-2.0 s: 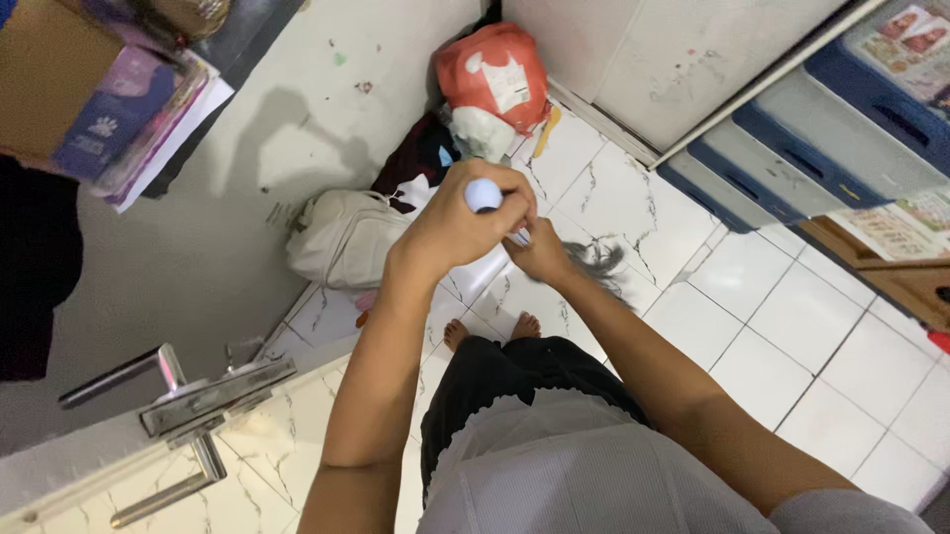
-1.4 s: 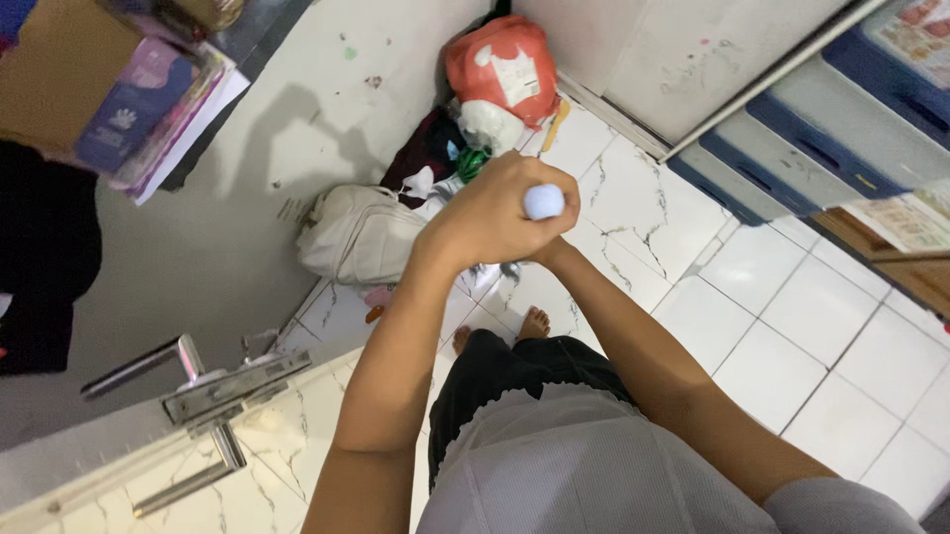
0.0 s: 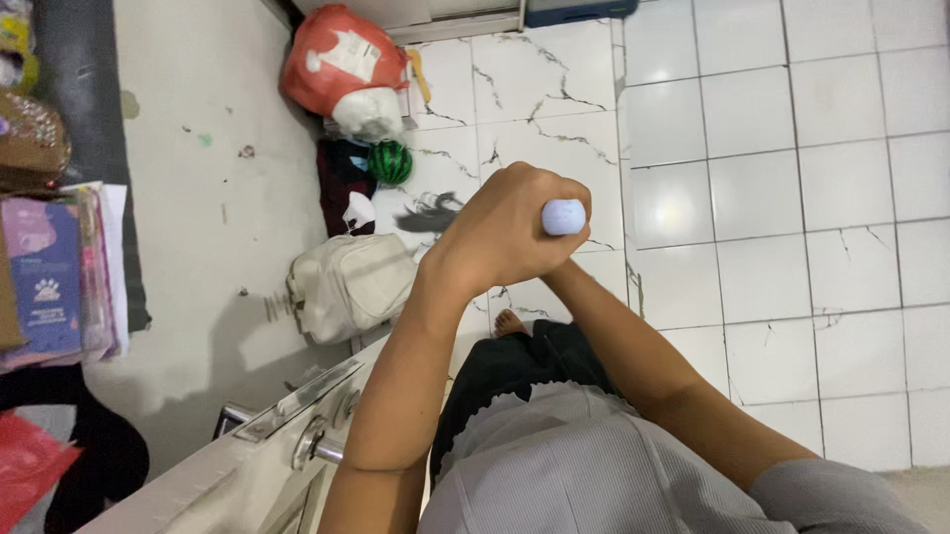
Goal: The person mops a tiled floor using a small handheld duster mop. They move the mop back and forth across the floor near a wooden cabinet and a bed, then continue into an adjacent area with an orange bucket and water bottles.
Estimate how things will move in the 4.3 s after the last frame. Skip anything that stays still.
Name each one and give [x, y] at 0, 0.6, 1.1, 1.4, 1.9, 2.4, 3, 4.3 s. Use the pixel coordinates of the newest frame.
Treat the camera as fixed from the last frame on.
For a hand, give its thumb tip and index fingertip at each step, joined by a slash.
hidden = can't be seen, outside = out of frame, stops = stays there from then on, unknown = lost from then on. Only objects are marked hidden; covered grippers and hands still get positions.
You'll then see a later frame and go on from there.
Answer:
grey string mop with pale blue handle: [546, 218] [579, 215] [559, 237] [579, 248] [629, 279] [686, 445] [647, 485] [502, 500]
left hand: [580, 234]/[570, 234] [588, 256]/[597, 259] [594, 263]/[566, 268] [626, 277]/[621, 279] [655, 369]/[663, 371] [787, 518]/[800, 515] outside outside
right hand: [516, 207]/[498, 206] [548, 207]/[565, 216] [461, 275]/[461, 237] [496, 251]/[500, 229] [595, 254]/[608, 266] [639, 392]/[639, 393] [606, 411]/[592, 397] [501, 472]/[492, 453]

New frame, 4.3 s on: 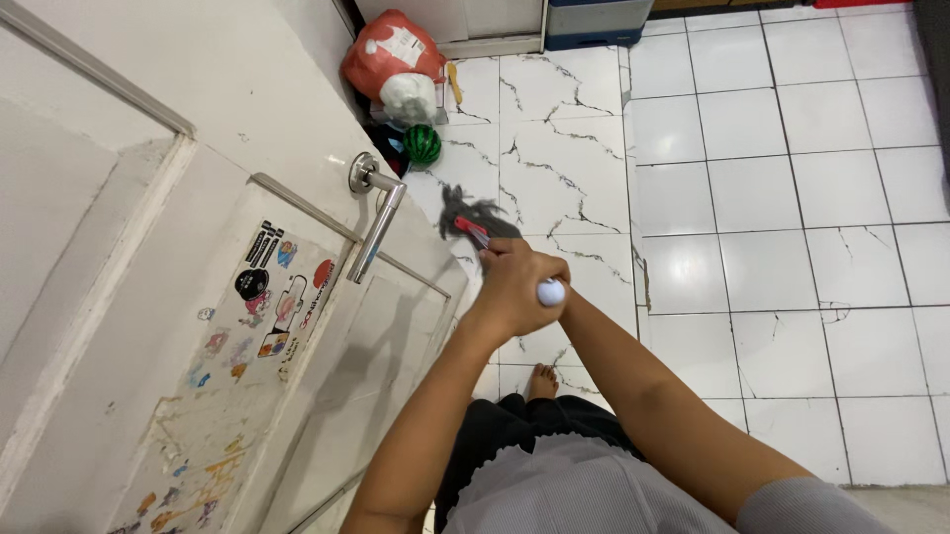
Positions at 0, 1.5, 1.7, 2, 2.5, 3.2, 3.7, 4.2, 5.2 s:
grey string mop with pale blue handle: [497, 249] [480, 410] [507, 435] [535, 402] [494, 403] [555, 446] [490, 454] outside outside
left hand: [560, 291]/[562, 286] [490, 461]/[498, 462] [513, 498]/[524, 502] [504, 466]/[513, 472] [497, 440]/[503, 446] [532, 523]/[540, 530] [481, 521]/outside outside outside
right hand: [498, 265]/[492, 253] [442, 382]/[450, 378] [501, 381]/[501, 387] [530, 376]/[536, 387] [456, 397]/[471, 380] [550, 405]/[557, 416] [485, 422]/[492, 406] [475, 499]/[486, 480] outside

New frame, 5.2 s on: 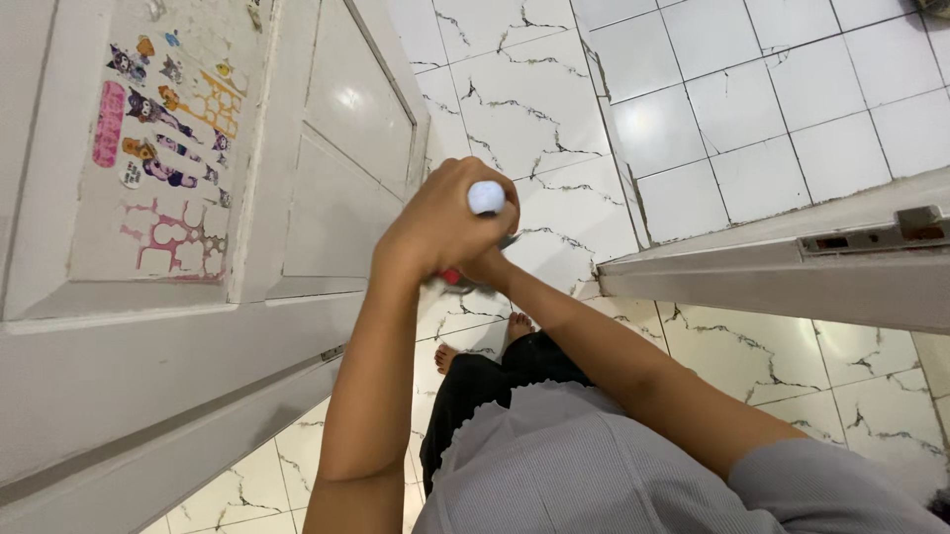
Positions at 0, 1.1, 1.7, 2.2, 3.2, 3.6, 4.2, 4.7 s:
grey string mop with pale blue handle: [479, 215] [526, 215] [531, 239] [575, 267] [453, 412] [486, 397] [401, 411] [474, 391]
left hand: [507, 219]/[509, 223] [538, 222]/[546, 221] [571, 252]/[574, 254] [559, 313]/[569, 314] [456, 478]/[469, 470] [455, 471]/[469, 467] [404, 469]/[412, 457] [448, 472]/[456, 469]
right hand: [434, 244]/[435, 236] [503, 223]/[509, 196] [475, 254]/[475, 242] [557, 249]/[567, 257] [426, 379]/[426, 358] [480, 361]/[501, 361] [377, 377]/[365, 363] [474, 359]/[488, 359]

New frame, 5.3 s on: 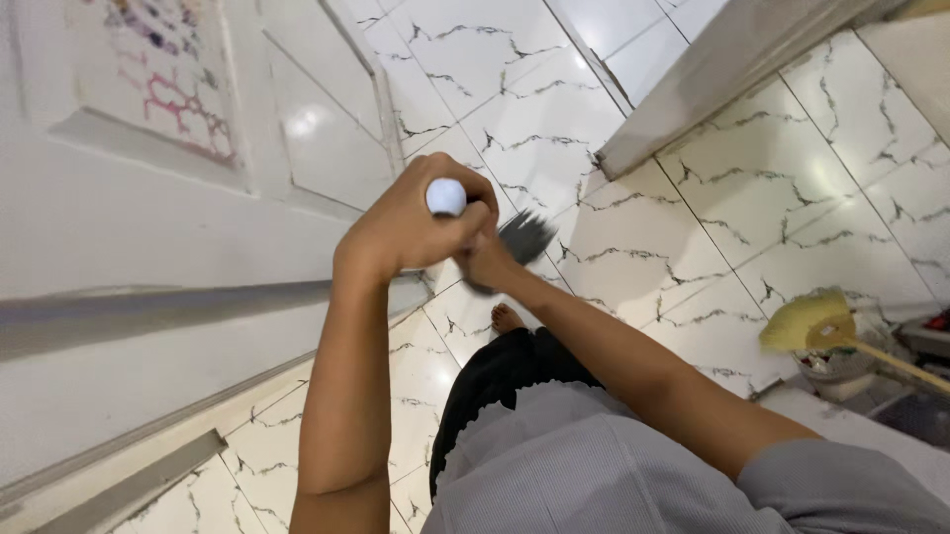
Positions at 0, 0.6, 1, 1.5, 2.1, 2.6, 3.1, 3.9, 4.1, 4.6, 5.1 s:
grey string mop with pale blue handle: [468, 220] [644, 232] [738, 269] [828, 421] [812, 405] [839, 498] [698, 477] [604, 530] outside outside outside
left hand: [478, 215]/[485, 220] [701, 249]/[709, 247] [770, 316]/[776, 320] [863, 454]/[866, 461] outside/[935, 473] outside [718, 533]/outside outside outside outside outside
right hand: [447, 241]/[445, 218] [607, 237]/[604, 221] [687, 249]/[696, 257] [765, 382]/[784, 393] [688, 331]/[699, 318] [755, 442]/[773, 429] [668, 421]/[673, 436] [585, 450]/[601, 446] [601, 473]/[606, 480] outside outside

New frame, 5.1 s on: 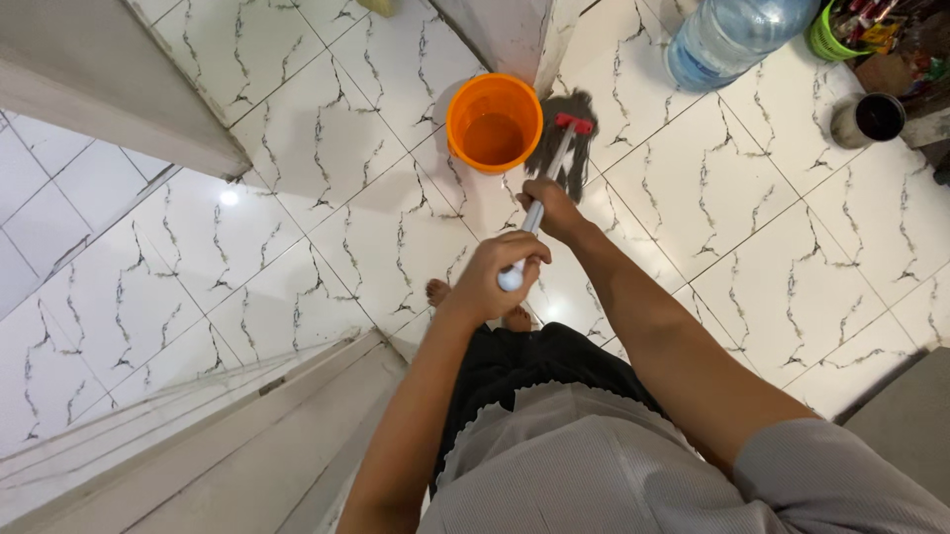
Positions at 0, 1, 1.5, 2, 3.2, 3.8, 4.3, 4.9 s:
grey string mop with pale blue handle: [534, 212] [524, 243] [616, 225] [530, 276] [673, 210] [675, 110] [722, 59] [696, 67]
left hand: [540, 264]/[547, 261] [563, 250]/[572, 250] [632, 265]/[639, 272] [610, 269]/[600, 286] [721, 264]/[713, 257] [741, 133]/[747, 130] [811, 48]/[814, 45] [763, 88]/[766, 81]
right hand: [521, 199]/[532, 203] [493, 259]/[493, 225] [588, 219]/[603, 219] [478, 276]/[477, 262] [629, 197]/[642, 210] [623, 121]/[631, 120] [676, 76]/[658, 81] [650, 100]/[648, 90]

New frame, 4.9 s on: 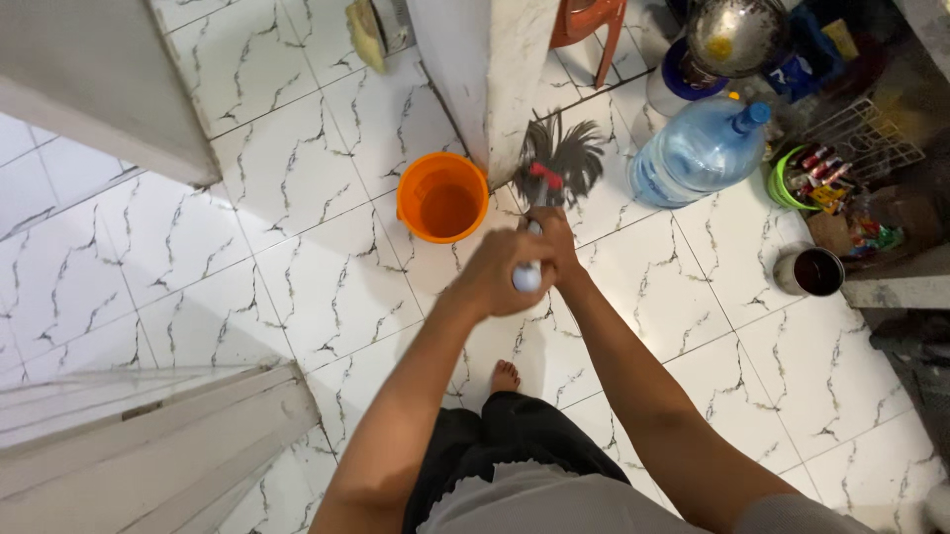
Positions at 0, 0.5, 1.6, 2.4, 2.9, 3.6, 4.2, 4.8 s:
grey string mop with pale blue handle: [534, 227] [386, 248] [264, 172] [222, 171] [268, 160] [284, 172] [334, 192] [273, 170]
left hand: [547, 276]/[551, 271] [379, 239]/[379, 239] [225, 204]/[228, 201] [128, 168]/[146, 168] [212, 181]/[217, 178] [206, 105]/[220, 120] [257, 137]/[271, 154] [212, 101]/[223, 115]
right hand: [519, 235]/[520, 225] [388, 254]/[385, 244] [288, 179]/[299, 177] [257, 189]/[258, 178] [295, 167]/[309, 166] [317, 191]/[325, 192] [353, 202]/[358, 191] [299, 180]/[297, 175]

